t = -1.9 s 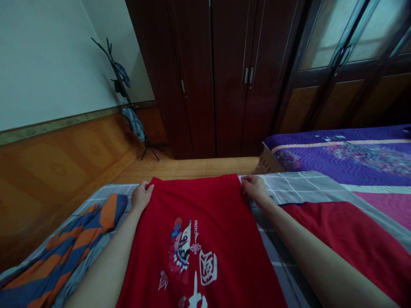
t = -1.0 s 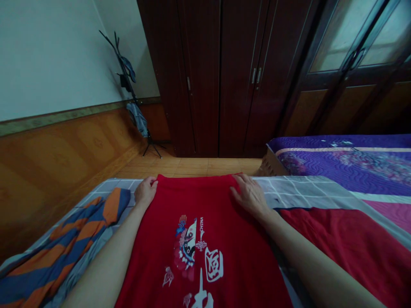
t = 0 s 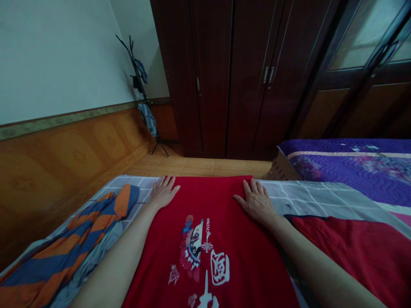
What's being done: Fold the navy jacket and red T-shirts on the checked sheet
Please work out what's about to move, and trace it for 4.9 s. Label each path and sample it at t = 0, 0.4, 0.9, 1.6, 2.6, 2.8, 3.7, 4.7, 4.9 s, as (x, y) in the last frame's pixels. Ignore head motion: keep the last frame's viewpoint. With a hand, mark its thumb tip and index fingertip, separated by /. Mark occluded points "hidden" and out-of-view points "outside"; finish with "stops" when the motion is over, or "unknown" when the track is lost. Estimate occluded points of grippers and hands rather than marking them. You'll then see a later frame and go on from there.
red T-shirt with printed graphic: (205, 278) (206, 276) (201, 279) (201, 279) (201, 279) (201, 279) (201, 279) (204, 281) (199, 284)
left hand: (182, 187)/(179, 177) (181, 185)/(176, 176) (178, 190)/(175, 180) (157, 266)/(161, 233) (156, 264)/(158, 234) (156, 264)/(158, 234) outside outside outside
right hand: (232, 198)/(239, 182) (229, 199)/(234, 183) (227, 202)/(233, 185) (228, 199)/(235, 183) (257, 262)/(271, 235) outside/(245, 263) outside outside outside

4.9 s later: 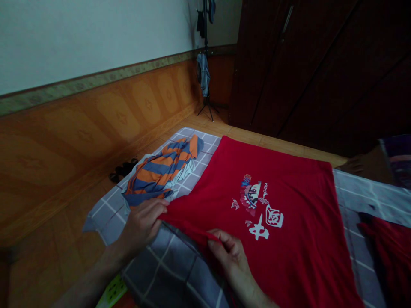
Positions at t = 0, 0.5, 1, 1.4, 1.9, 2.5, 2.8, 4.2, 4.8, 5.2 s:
left hand: (159, 218)/(168, 219) (140, 208)/(150, 205) (172, 201)/(177, 193) (156, 193)/(156, 185) (155, 208)/(151, 204) (185, 222)/(187, 223) (192, 238)/(197, 237) (193, 249)/(201, 219) (199, 241)/(205, 210) (192, 252)/(204, 233)
right hand: (208, 242)/(204, 248) (186, 299)/(174, 276) outside outside/(168, 293) outside outside outside/(171, 300) outside/(170, 302) outside/(169, 304) outside

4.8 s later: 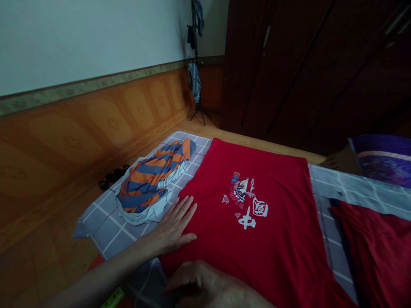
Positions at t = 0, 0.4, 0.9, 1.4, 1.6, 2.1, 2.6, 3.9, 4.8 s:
red T-shirt with printed graphic: (245, 212) (242, 214) (242, 220) (236, 213) stops
left hand: (193, 236)/(198, 205) (186, 247)/(197, 227) outside outside outside outside outside outside/(298, 300) outside/(298, 304)
right hand: outside/(165, 295) outside/(160, 302) outside/(340, 306) outside outside outside (292, 204)/(294, 204) (288, 171)/(298, 163) outside

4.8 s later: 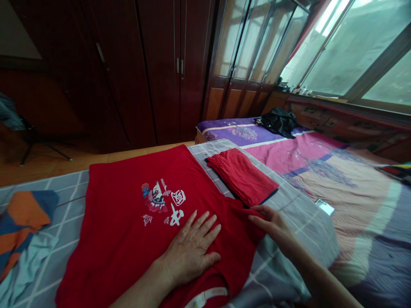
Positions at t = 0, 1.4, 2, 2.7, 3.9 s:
left hand: (218, 258)/(223, 227) (205, 228)/(211, 207) (208, 236)/(213, 213) (207, 237)/(215, 215) (206, 237)/(215, 219)
right hand: (248, 216)/(248, 215) (250, 243)/(241, 236) (254, 230)/(242, 223) (219, 193)/(213, 189) (231, 216)/(236, 220)

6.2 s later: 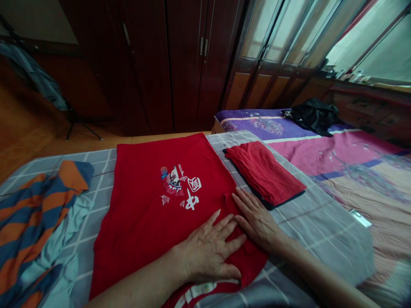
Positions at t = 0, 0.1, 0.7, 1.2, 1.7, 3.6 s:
left hand: (244, 280)/(248, 236) (249, 289)/(252, 241) (207, 223)/(205, 195) (165, 185)/(160, 169) (136, 155)/(124, 151) outside/(146, 305)
right hand: (236, 217)/(229, 198) (238, 217)/(231, 198) (217, 219)/(209, 197) (218, 219)/(211, 196) unknown

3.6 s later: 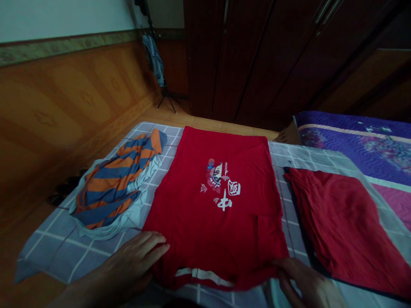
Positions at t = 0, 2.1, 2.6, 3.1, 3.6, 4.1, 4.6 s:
red T-shirt with printed graphic: (218, 197) (219, 220) (219, 185) (221, 183) (224, 184) (220, 182) (217, 181)
left hand: (139, 269)/(169, 249) (148, 212)/(164, 217) (186, 151)/(186, 146) (189, 151)/(189, 144) (189, 149)/(191, 142) (184, 150)/(189, 143) (184, 151)/(187, 142)
right hand: (281, 264)/(273, 264) (292, 242)/(288, 250) (265, 164)/(266, 167) (275, 163)/(269, 161) (277, 168)/(267, 161) (272, 163)/(272, 157) (286, 222)/(282, 205)

